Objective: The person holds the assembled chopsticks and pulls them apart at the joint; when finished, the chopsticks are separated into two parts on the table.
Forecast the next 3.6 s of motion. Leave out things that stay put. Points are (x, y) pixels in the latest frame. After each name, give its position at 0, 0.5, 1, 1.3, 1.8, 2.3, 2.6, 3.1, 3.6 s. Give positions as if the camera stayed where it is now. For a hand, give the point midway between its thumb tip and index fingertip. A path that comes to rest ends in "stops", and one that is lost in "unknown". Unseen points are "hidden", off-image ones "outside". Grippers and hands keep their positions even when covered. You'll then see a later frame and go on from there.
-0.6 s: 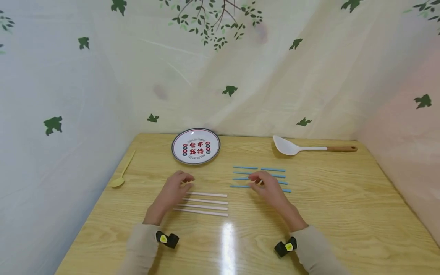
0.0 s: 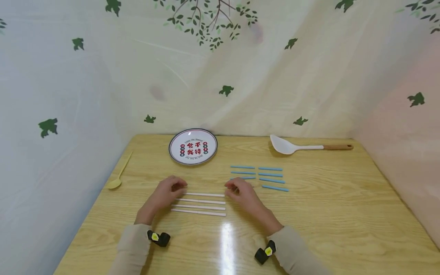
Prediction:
white chopstick tip half: (190, 193) (190, 194) (192, 191) (196, 192) (197, 193) (199, 190) (199, 190) (202, 188) (204, 186)
white chopstick handle half: (212, 195) (212, 195) (214, 192) (216, 192) (218, 194) (219, 193) (220, 192) (223, 191) (225, 189)
left hand: (187, 188) (190, 193) (192, 191) (199, 192) (207, 194) (208, 192) (207, 191) (210, 189) (211, 187)
right hand: (226, 189) (219, 196) (220, 192) (221, 191) (216, 194) (217, 193) (218, 192) (221, 191) (224, 190)

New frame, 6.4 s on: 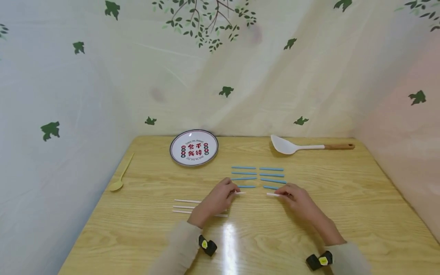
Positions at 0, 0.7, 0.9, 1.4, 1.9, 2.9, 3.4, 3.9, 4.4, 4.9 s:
white chopstick tip half: (187, 201) (187, 201) (187, 201) (187, 201) (187, 201) (187, 201) (180, 201) (185, 191) (198, 189) (203, 190)
white chopstick handle half: (211, 202) (211, 202) (211, 202) (211, 202) (211, 202) (211, 202) (206, 204) (211, 191) (220, 191) (223, 191)
left hand: (238, 192) (246, 192) (247, 191) (248, 190) (228, 187) (184, 198) (184, 199) (193, 190) (214, 189) (220, 190)
right hand: (278, 195) (277, 197) (277, 196) (277, 195) (269, 190) (222, 202) (222, 204) (229, 192) stops

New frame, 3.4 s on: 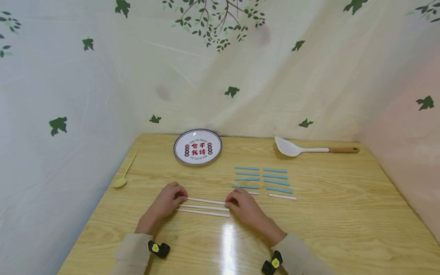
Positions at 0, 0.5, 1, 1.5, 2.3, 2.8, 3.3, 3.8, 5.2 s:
white chopstick tip half: (191, 199) (200, 189) (212, 187) (217, 188) (219, 189) (221, 190) (224, 191) (173, 177) (249, 199)
white chopstick handle half: (217, 202) (224, 190) (234, 190) (237, 190) (241, 190) (243, 192) (247, 192) (298, 180) (286, 205)
left hand: (188, 197) (197, 189) (218, 189) (225, 189) (226, 191) (227, 192) (229, 192) (175, 178) (248, 199)
right hand: (226, 204) (233, 192) (231, 190) (232, 191) (235, 192) (239, 194) (242, 194) (295, 181) (285, 206)

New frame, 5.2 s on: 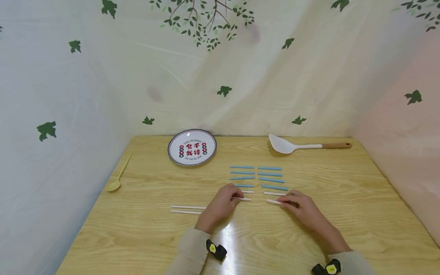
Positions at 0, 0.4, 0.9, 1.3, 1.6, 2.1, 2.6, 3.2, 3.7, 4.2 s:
white chopstick tip half: (184, 207) (184, 207) (184, 207) (184, 207) (184, 207) (184, 207) (184, 207) (183, 208) (184, 207) (192, 202)
white chopstick handle half: (202, 208) (202, 208) (202, 208) (202, 208) (202, 208) (202, 208) (202, 208) (204, 210) (204, 211) (212, 205)
left hand: (243, 198) (244, 199) (244, 198) (245, 197) (229, 193) (183, 193) (181, 202) (185, 205) (186, 204) (196, 200)
right hand: (280, 203) (280, 203) (280, 201) (280, 200) (280, 199) (258, 192) (229, 202) (220, 209) (221, 209) (226, 202)

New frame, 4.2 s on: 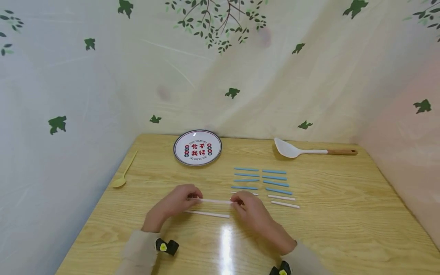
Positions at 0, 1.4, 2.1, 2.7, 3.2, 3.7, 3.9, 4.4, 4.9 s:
white chopstick tip half: (203, 200) (222, 197) (223, 197) (204, 193) (191, 190) (236, 204) (243, 206) (248, 208) (248, 207)
white chopstick handle half: (227, 202) (250, 199) (253, 198) (291, 200) (309, 201) (297, 213) (298, 216) (296, 213) (293, 212)
left hand: (202, 200) (229, 199) (229, 199) unknown
right hand: (232, 203) (239, 200) (242, 201) unknown

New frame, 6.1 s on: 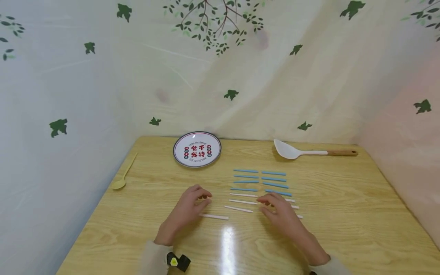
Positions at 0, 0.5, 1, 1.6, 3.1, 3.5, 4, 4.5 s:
white chopstick tip half: (189, 213) (189, 213) (191, 215) (196, 211) (176, 189) (206, 201) (242, 216) hidden
white chopstick handle half: (214, 217) (214, 217) (211, 216) (217, 214) (288, 196) (293, 207) (291, 223) hidden
left hand: (212, 199) (193, 207) (192, 214) (200, 211) (183, 191) (210, 201) (242, 217) unknown
right hand: (259, 205) (223, 209) (213, 215) (217, 211) (282, 199) (291, 210) (289, 224) unknown

